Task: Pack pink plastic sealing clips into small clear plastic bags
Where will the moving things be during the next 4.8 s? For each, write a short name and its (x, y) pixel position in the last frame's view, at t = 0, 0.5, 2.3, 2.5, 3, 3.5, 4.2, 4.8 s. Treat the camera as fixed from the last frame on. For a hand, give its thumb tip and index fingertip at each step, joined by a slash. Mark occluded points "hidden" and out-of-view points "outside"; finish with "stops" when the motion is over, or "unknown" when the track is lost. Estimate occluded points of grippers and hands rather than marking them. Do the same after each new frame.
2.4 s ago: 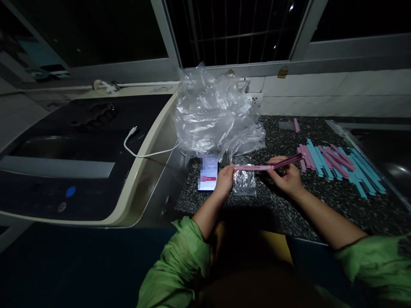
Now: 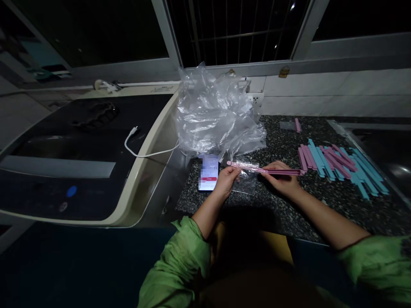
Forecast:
pink plastic sealing clip: (262, 171) (262, 172) (244, 169) stops
left hand: (244, 167)/(240, 172) (244, 168)/(240, 173) (235, 169)/(233, 172) (238, 169)/(237, 170) (241, 169)/(241, 172) (241, 169)/(242, 172) (242, 171)/(242, 174) (244, 172)/(244, 173)

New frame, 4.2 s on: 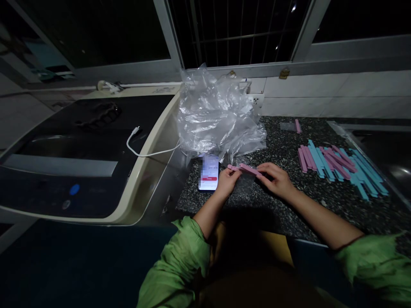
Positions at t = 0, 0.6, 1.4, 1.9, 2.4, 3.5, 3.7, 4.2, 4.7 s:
pink plastic sealing clip: (246, 169) (246, 170) (246, 170) (246, 170) (246, 171) (250, 174) (250, 174) (250, 173) (254, 169)

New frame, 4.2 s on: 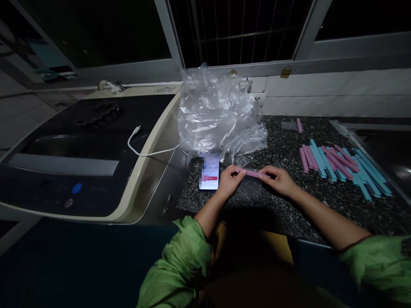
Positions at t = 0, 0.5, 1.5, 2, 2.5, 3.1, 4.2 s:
pink plastic sealing clip: (251, 173) (255, 169) (259, 163) (252, 170) (252, 169) (248, 165) (259, 160)
small folded clear plastic bag: (249, 178) (252, 175) (255, 173) (249, 176) (248, 176) (246, 173) (256, 171)
left hand: (248, 170)/(245, 175) (248, 173)/(247, 179) (252, 175)/(249, 179) (247, 169)/(244, 172) (246, 168)/(245, 171) (241, 165)/(240, 169) (251, 173)/(250, 176)
right hand: (257, 176)/(257, 177) (261, 172)/(260, 172) (266, 167)/(264, 167) (258, 176)/(257, 173) (256, 177)/(257, 178) (255, 181)/(257, 185) (268, 166)/(269, 164)

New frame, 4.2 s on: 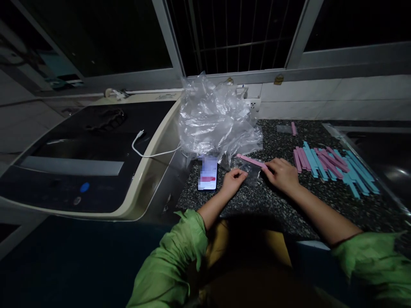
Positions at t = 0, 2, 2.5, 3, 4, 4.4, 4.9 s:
pink plastic sealing clip: (253, 161) (292, 129) stops
small folded clear plastic bag: (250, 171) (285, 130) stops
clear plastic bag: hidden hidden hidden (230, 140) (225, 131) (239, 128) (269, 142)
left hand: (247, 174)/(246, 176) (287, 137)/(284, 132) (287, 144)/(285, 143) unknown
right hand: (263, 167)/(264, 166) (297, 132)/(303, 134) (293, 131)/(298, 133) (242, 132)/(242, 131) (228, 104)/(227, 106) (255, 99)/(254, 102) (298, 116)/(293, 120)

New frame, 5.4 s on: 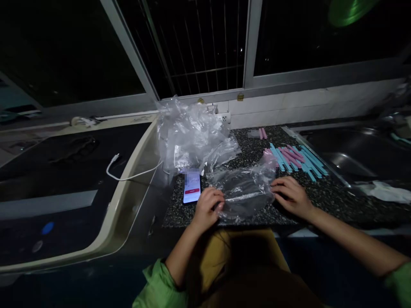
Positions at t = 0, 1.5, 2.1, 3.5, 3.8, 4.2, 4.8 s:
clear plastic bag: (244, 190) (257, 195) (255, 191) (237, 189) (245, 187) (244, 164) (246, 190)
left hand: (223, 201)/(225, 202) (226, 203)/(227, 194) (231, 186)/(229, 178) (217, 162)/(212, 167) (218, 163)/(213, 165) (218, 160)/(217, 160) (222, 208)/(225, 210)
right hand: (273, 191)/(270, 192) (270, 167)/(275, 168) (261, 163)/(266, 163) (258, 171)/(261, 173) (263, 164)/(265, 165) (274, 155)/(274, 156) (276, 198)/(274, 198)

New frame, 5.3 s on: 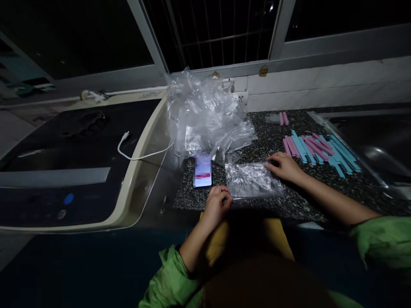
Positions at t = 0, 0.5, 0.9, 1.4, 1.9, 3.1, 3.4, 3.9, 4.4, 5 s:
clear plastic bag: (253, 181) (254, 182) (254, 181) (252, 181) (252, 183) (252, 184) (263, 189) (267, 198) (253, 195) (252, 191)
left hand: (229, 197)/(231, 201) (228, 198)/(227, 194) (244, 206)/(245, 198) (242, 196)/(241, 185) (238, 187)/(232, 175) (242, 215)/(243, 197) (253, 210)/(253, 213) (246, 206)/(253, 197) (232, 201)/(238, 199) (231, 194)/(235, 194)
right hand: (266, 165)/(264, 163) (271, 161)/(269, 161) (269, 162)/(273, 166) (266, 156)/(266, 157) (263, 160)/(264, 162) (258, 205)/(257, 207) (284, 217)/(275, 211) (298, 219)/(287, 218) (274, 197)/(269, 194) (272, 194)/(267, 195)

